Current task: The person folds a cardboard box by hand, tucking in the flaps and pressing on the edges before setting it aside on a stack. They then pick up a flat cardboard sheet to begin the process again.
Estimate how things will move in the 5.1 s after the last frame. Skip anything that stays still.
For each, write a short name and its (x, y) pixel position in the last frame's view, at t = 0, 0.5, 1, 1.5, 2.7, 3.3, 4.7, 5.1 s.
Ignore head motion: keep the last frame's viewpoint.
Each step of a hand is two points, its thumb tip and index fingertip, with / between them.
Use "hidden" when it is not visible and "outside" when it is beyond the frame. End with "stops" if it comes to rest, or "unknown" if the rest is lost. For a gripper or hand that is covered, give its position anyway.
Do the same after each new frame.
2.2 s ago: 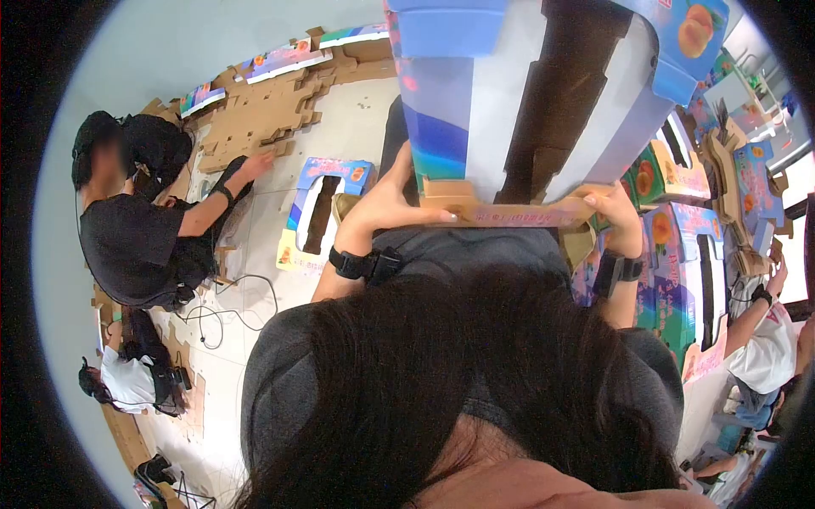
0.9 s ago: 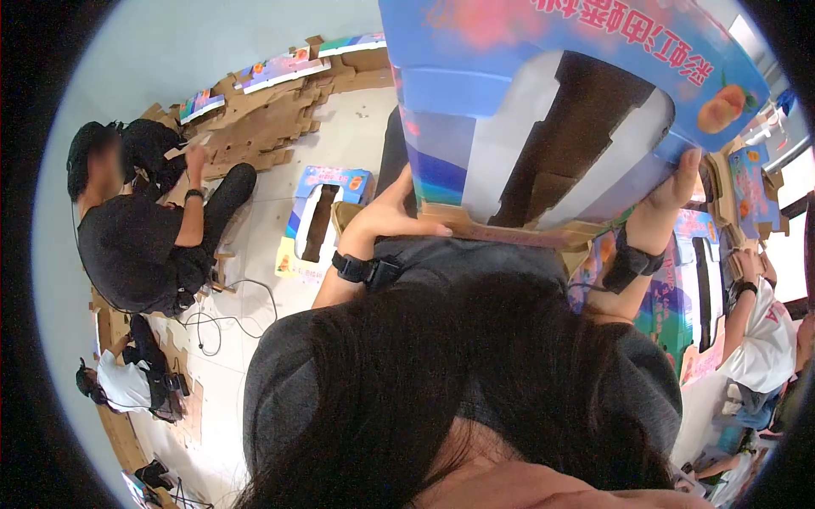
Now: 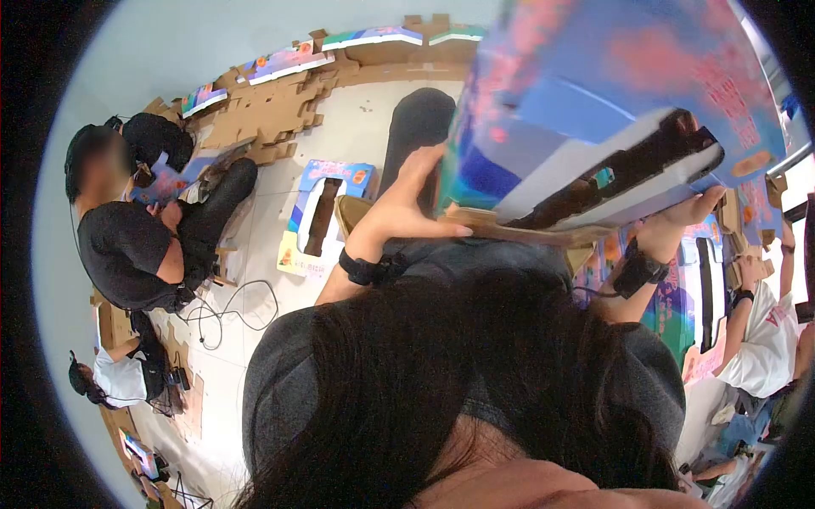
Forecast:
colorful peach-print cardboard box: (599, 140) (613, 142) (616, 144) (617, 147) (541, 111) (502, 91) (455, 71) (633, 53)
left hand: (460, 235)/(449, 145) (486, 240)/(478, 139) (478, 239)/(475, 152) (479, 239)/(474, 152) (476, 190)/(441, 125) (445, 158)/(426, 124) (402, 170)/(357, 116) (304, 157)/(298, 148)
right hand: (720, 187)/(716, 145) (725, 195)/(708, 154) (674, 200)/(656, 191) (653, 203)/(647, 202) (664, 151)/(657, 153) (451, 173)/(493, 104) (454, 183)/(480, 112) (614, 134)/(642, 76)

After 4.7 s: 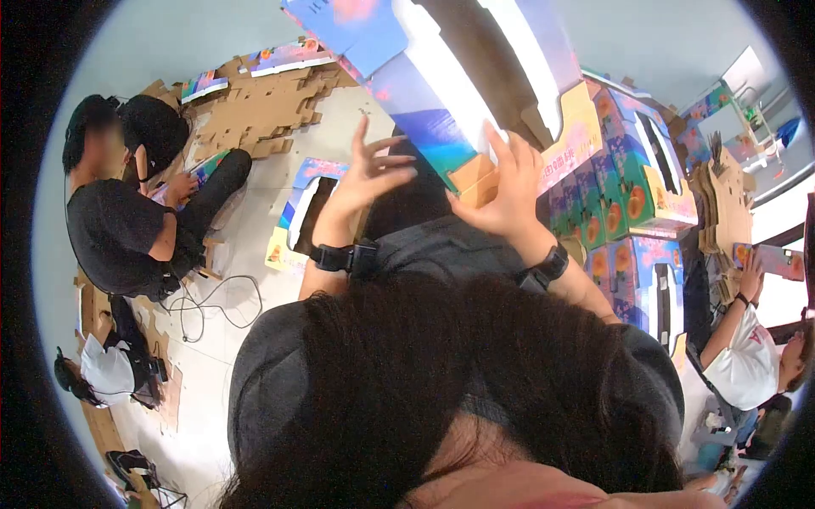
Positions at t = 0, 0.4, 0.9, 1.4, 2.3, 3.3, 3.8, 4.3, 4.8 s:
colorful peach-print cardboard box: (471, 83) (634, 77) (659, 138) (666, 143) stops
colorful peach-print cardboard box: (309, 214) (309, 214) (309, 214) (309, 214) (316, 212) (318, 77) (455, 75) (455, 72) (461, 76)
left hand: (406, 174)/(365, 117) (306, 153)/(300, 144) (315, 153)/(314, 150) (293, 161)/(292, 156) (336, 259)/(319, 235) (338, 147)/(303, 122) (410, 167)/(405, 112) (423, 157)/(424, 71) (459, 91)/(449, 81)
right hand: (458, 192)/(491, 124) (614, 155)/(646, 103) (667, 167)/(673, 145) (547, 138)/(561, 102) (512, 162)/(526, 110) (517, 131)/(516, 120) (540, 110)/(538, 92) (528, 86)/(518, 63) (519, 84)/(519, 80)

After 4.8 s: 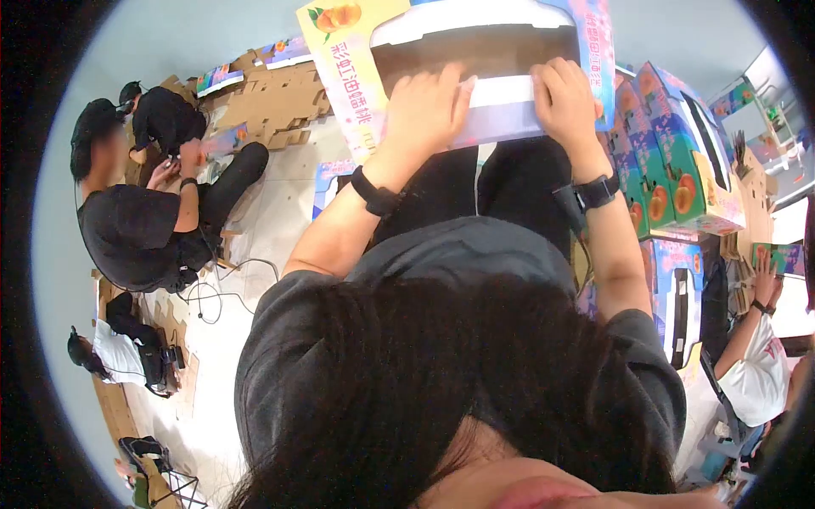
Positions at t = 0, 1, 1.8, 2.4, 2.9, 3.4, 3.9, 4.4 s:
colorful peach-print cardboard box: (469, 70) (486, 95) (495, 103) (502, 132) (506, 118) (511, 111) (505, 114) (503, 110)
left hand: (469, 85)/(458, 75) (478, 150)/(477, 136) (424, 155)/(404, 82) (418, 186)/(389, 109) (426, 160)/(391, 106) (423, 144)/(390, 94) (416, 151)/(380, 99) (428, 149)/(380, 76)
right hand: (533, 77)/(534, 73) (612, 44)/(616, 33) (622, 160)/(645, 120) (622, 217)/(645, 153) (617, 187)/(637, 136) (616, 175)/(633, 122) (609, 182)/(630, 123) (607, 178)/(627, 122)

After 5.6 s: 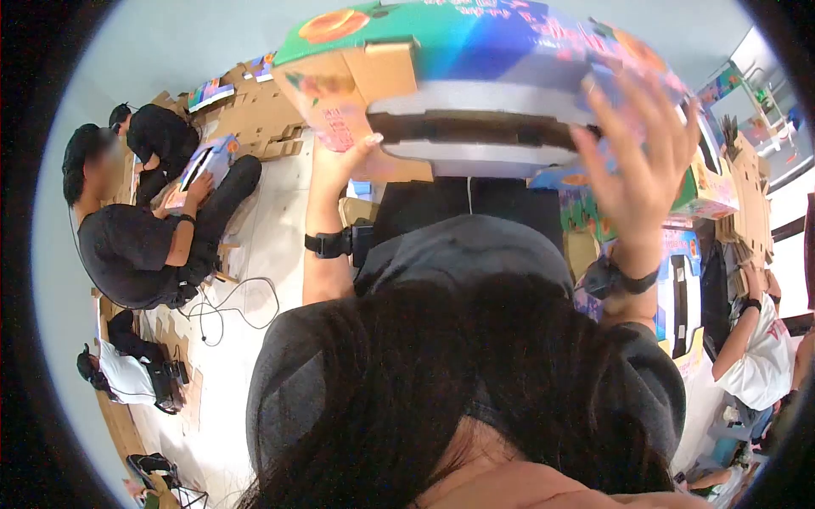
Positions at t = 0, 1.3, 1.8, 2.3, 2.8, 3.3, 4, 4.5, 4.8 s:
colorful peach-print cardboard box: (478, 95) (522, 106) (612, 53) (540, 80) (531, 84) (530, 75) (534, 80) (681, 123) (782, 269)
left hand: (374, 136)/(356, 118) (394, 133)/(358, 97) (357, 123)/(309, 97) (364, 131)/(306, 102) (501, 119)/(510, 85) (508, 94)/(495, 85) (501, 98)/(497, 83) (427, 145)/(384, 115) (295, 152)/(288, 146)
right hand: (584, 133)/(592, 86) (566, 124)/(569, 79) (543, 90)/(564, 48) (516, 147)/(509, 78) (499, 156)/(499, 90) (535, 114)/(557, 101) (511, 157)/(533, 85) (614, 165)/(686, 123) (753, 291)/(790, 319)

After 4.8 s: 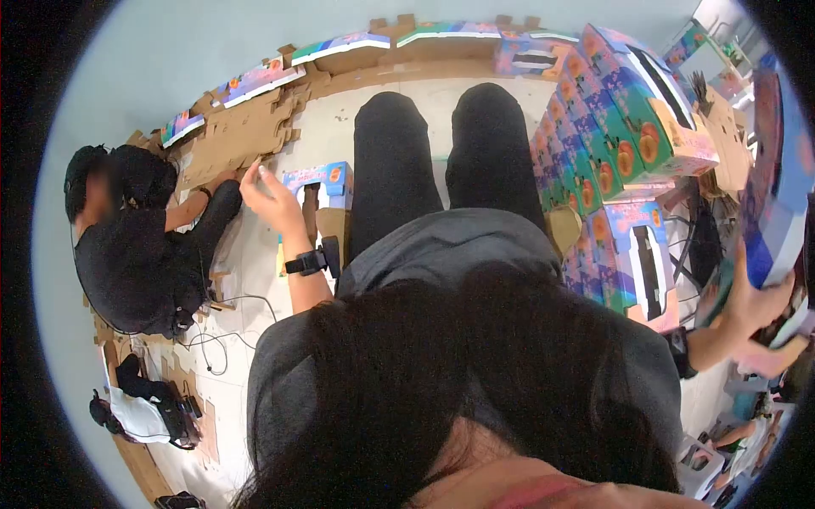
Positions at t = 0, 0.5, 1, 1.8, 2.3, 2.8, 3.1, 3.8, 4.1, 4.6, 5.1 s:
colorful peach-print cardboard box: (656, 102) (656, 102) (656, 102) (656, 102) (656, 102) (655, 96) (652, 93) (686, 259) (683, 248) stops
colorful peach-print cardboard box: (770, 210) (693, 295) (665, 264) (657, 252) (662, 253) (640, 240) (640, 240) hidden hidden hidden hidden
left hand: (264, 170)/(257, 166) (269, 172)/(268, 171) (280, 171)/(284, 171) (285, 171)/(293, 173) (282, 174)/(289, 174) (282, 173)/(290, 176) (277, 177)/(287, 181) (312, 170)/(320, 179) (305, 177)/(309, 182) (310, 241)/(309, 240) (342, 261)/(322, 254)
right hand: (745, 239)/(789, 262) (674, 311)/(704, 298) (641, 290)/(670, 273) (632, 282)/(655, 270) (636, 281)/(658, 268) (655, 91)/(674, 95) (627, 99)/(661, 91) (672, 304)/(705, 277) (669, 275)/(706, 245) (486, 242)/(502, 244) (463, 235)/(479, 239)

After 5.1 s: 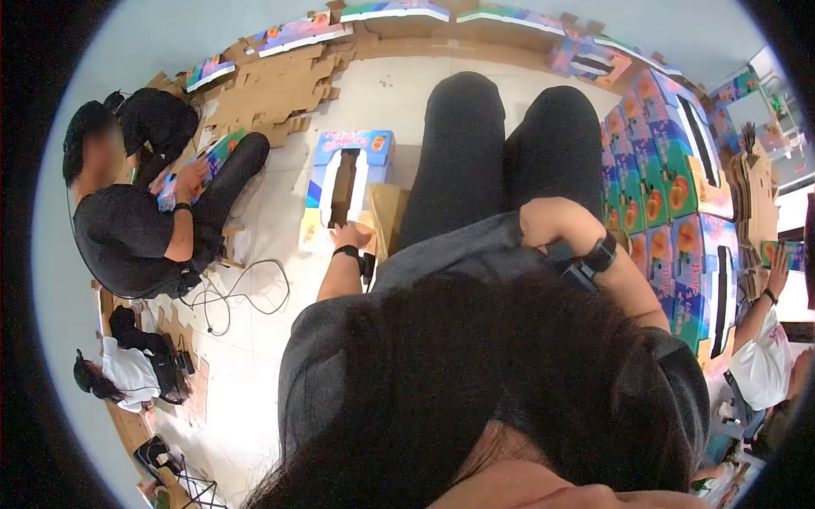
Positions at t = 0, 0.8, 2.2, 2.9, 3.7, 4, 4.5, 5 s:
colorful peach-print cardboard box: (345, 188) (346, 211) (546, 56) (586, 127) (592, 151) (603, 162) (592, 160) (600, 187)
left hand: (373, 237)/(351, 225) (361, 245)/(344, 229) (471, 174)/(468, 97) (554, 226)/(575, 148) (558, 239)/(585, 203) (553, 239)/(575, 224) (599, 185)/(642, 160) (583, 185)/(556, 82)
right hand: (528, 242)/(543, 249) (527, 241)/(538, 243) (624, 246)/(631, 246) (596, 172)/(612, 140) (600, 218)/(623, 186) (733, 185)/(742, 171) (719, 153)/(714, 148) (705, 204)/(712, 176)

